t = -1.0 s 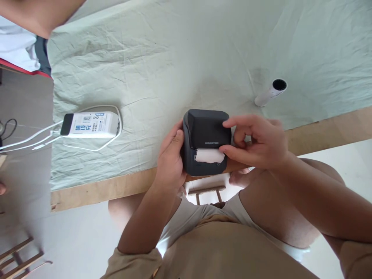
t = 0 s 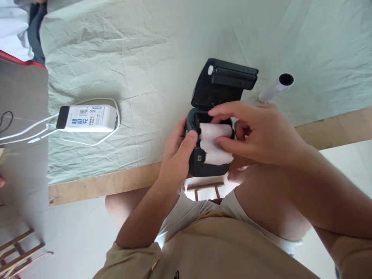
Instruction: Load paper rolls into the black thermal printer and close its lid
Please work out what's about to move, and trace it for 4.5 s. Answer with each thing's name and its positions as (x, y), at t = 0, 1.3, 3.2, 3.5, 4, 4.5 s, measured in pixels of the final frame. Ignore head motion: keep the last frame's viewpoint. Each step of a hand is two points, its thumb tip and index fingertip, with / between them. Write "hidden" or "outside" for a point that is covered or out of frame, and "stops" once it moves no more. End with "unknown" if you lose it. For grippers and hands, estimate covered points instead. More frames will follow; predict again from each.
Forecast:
white paper roll with small core: (216, 139) (244, 110) stops
thin paper roll with wide black core: (277, 88) (276, 86) (209, 137) (209, 136) (211, 137) (212, 140)
left hand: (197, 122)/(200, 120) (196, 121)/(196, 114) (199, 128)/(200, 124) (207, 135)/(199, 121) (219, 149)/(187, 109) (217, 149)/(189, 111)
right hand: (221, 139)/(204, 124) (257, 101)/(271, 73) (213, 161)/(215, 161) (212, 156)/(211, 158) (230, 134)/(233, 133) (252, 117)/(257, 95)

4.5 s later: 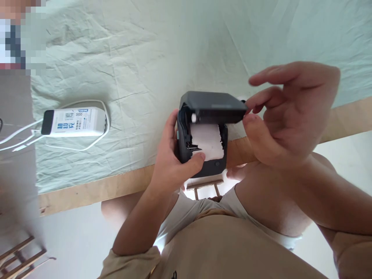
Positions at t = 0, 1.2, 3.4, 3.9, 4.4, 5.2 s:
thin paper roll with wide black core: (206, 140) (204, 156) (262, 116) (305, 83) (280, 83) (310, 77)
left hand: (211, 150)/(182, 110) (195, 133)/(193, 124) (178, 121)/(192, 124) (180, 117)/(194, 122) (177, 119)/(192, 120) (180, 117)/(194, 119)
right hand: (246, 114)/(250, 91) (209, 142)/(241, 144) (250, 105)/(237, 92) (263, 100)/(281, 87) (257, 93)/(269, 83) (264, 87)/(286, 76)

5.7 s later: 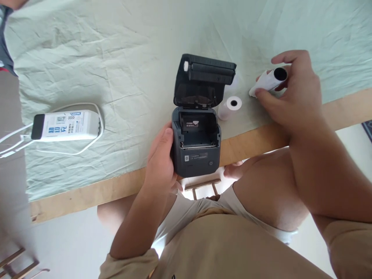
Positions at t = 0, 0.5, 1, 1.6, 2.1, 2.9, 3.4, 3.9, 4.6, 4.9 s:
white paper roll with small core: (230, 108) (230, 108) (230, 111) (232, 109) (237, 102) (205, 122) (197, 140) (202, 143) (203, 156) (203, 156)
left hand: (174, 121)/(187, 121) (174, 119)/(189, 124) (175, 119)/(188, 124) (175, 118)/(188, 122) (175, 121)/(188, 123) (195, 130)/(187, 123) (174, 124)/(189, 128) (205, 150)/(177, 110) (199, 135)/(190, 122) (171, 118)/(184, 119)
right hand: (254, 97)/(265, 73) (256, 95)/(273, 61) (227, 120)/(221, 110) (228, 120)/(218, 100) (231, 113)/(224, 86) (207, 125)/(202, 125) (196, 157)/(202, 154) (228, 124)/(238, 70) (206, 145)/(201, 111) (204, 143)/(197, 110)

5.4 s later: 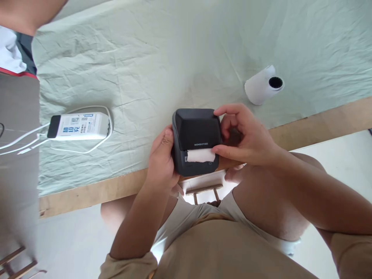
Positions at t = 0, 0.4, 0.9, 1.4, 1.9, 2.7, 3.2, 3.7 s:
white paper roll with small core: (201, 156) (201, 156) (209, 137) (247, 110) (233, 113) stops
thin paper roll with wide black core: (264, 87) (264, 87) (264, 87) (264, 87) (264, 87) (267, 90) (271, 91) (236, 125)
left hand: (177, 121)/(185, 132) (173, 118)/(188, 131) (186, 125)/(191, 129) (178, 125)/(186, 127) (182, 125)/(186, 128) (182, 126)/(186, 127) (183, 125)/(186, 127) (190, 128)/(190, 129)
right hand: (209, 150)/(209, 120) (224, 116)/(227, 124) (210, 140)/(202, 129) (222, 116)/(233, 112) (252, 100)/(260, 93) (253, 103)/(259, 73) (248, 105)/(258, 78) (224, 125)/(229, 113)

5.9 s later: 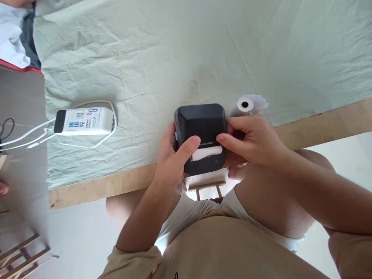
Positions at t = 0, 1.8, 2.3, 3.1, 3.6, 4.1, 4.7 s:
white paper roll with small core: (242, 108) (242, 108) (242, 108) (245, 106) (255, 96) (211, 123) (211, 139)
thin paper roll with wide black core: (206, 153) (211, 140) (296, 79) (294, 67) stops
left hand: (204, 129)/(196, 123) (190, 120)/(199, 125) (189, 116)/(198, 118) (186, 115)/(195, 124) (198, 124)/(195, 120) (202, 124)/(199, 119) (216, 144)/(186, 106)
right hand: (211, 137)/(238, 144) (219, 138)/(204, 128) (263, 92)/(272, 85) (236, 115)/(234, 92) (249, 109)/(249, 83) (215, 121)/(214, 126) (221, 148)/(225, 140)

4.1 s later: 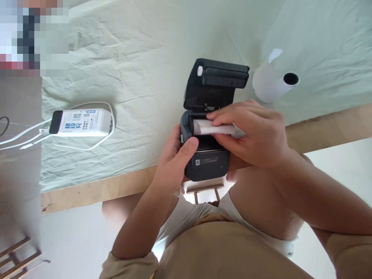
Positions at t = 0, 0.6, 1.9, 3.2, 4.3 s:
white paper roll with small core: (210, 127) (211, 143) (209, 157) (281, 93) (239, 108)
thin paper roll with wide black core: (278, 83) (278, 83) (278, 83) (278, 83) (270, 85)
left hand: (201, 129)/(198, 123) (216, 149)/(185, 109) (177, 119)/(192, 126) (192, 122)/(197, 117) (193, 123)/(197, 121)
right hand: (215, 126)/(213, 131) (220, 153)/(224, 146) (217, 140)/(216, 110) (253, 101)/(262, 82) (262, 100)/(265, 75)

